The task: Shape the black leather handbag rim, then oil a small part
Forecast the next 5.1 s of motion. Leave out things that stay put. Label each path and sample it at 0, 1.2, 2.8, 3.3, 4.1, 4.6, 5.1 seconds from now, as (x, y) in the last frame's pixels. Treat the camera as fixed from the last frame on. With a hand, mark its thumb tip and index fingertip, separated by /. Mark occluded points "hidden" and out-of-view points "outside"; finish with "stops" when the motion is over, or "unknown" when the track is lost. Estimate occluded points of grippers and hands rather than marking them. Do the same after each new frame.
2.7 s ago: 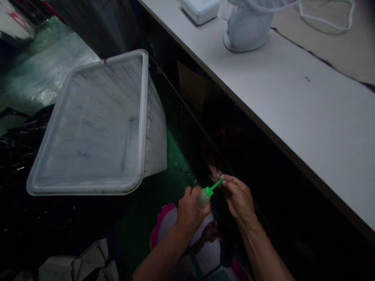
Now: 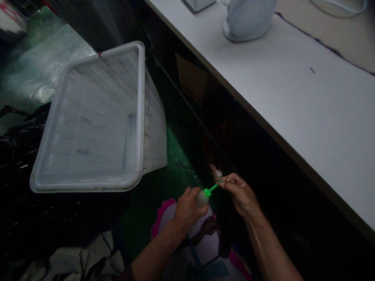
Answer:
oil squeeze bottle with green nozzle: (202, 199) (212, 211) hidden (207, 204) (204, 200) stops
left hand: (204, 205)/(203, 192) (220, 216)/(215, 208) unknown

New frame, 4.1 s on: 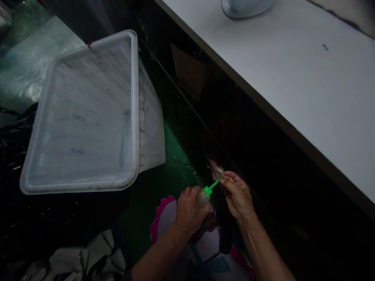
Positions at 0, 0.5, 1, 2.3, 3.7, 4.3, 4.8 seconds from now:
oil squeeze bottle with green nozzle: (203, 197) (203, 196) (203, 196) (208, 203) (208, 201) stops
small metal part: (220, 172) (220, 172) (221, 172) (230, 178) (217, 169) (219, 173) (222, 173)
left hand: (204, 202)/(203, 192) (204, 201)/(202, 190) (204, 201)/(202, 190) (215, 202)/(212, 199) (217, 207)/(212, 199) (209, 203)/(205, 191) (208, 202)/(204, 190)
right hand: (221, 180)/(225, 174) (221, 179)/(226, 174) (220, 179)/(226, 175) (227, 183)/(234, 182) (219, 179)/(225, 177) (220, 180)/(224, 180) (222, 181)/(226, 182)

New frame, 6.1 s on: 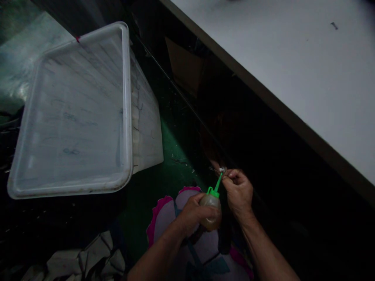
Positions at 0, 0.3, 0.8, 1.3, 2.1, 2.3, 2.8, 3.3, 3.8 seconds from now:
oil squeeze bottle with green nozzle: (210, 208) (209, 211) (198, 211) (203, 211) (204, 212) (204, 211) (205, 212) (199, 223) (197, 203)
small metal part: (223, 171) (225, 168) (215, 171) (215, 174) (216, 175) (215, 174) (215, 175) (228, 163) (204, 176)
left hand: (218, 214)/(214, 204) (214, 217)/(216, 209) (195, 211)/(211, 207) (205, 214)/(214, 208) (209, 216)/(212, 208) (210, 216)/(212, 208) (209, 215)/(214, 208) (194, 221)/(214, 220) (202, 209)/(199, 194)
right hand: (223, 177)/(230, 178) (227, 174)/(231, 174) (216, 176)/(220, 177) (218, 181)/(220, 179) (218, 184)/(220, 182) (217, 183)/(220, 180) (215, 181)/(221, 180) (227, 170)/(233, 168) (207, 177)/(207, 178)

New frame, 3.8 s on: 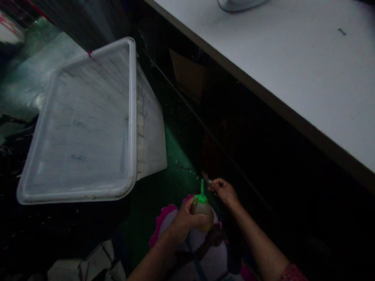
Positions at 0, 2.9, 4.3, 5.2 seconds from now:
oil squeeze bottle with green nozzle: (202, 213) (175, 204) hidden hidden
left hand: (207, 221)/(204, 203) (182, 213)/(174, 196) unknown
right hand: (212, 185)/(211, 186) (214, 185)/(216, 196) unknown

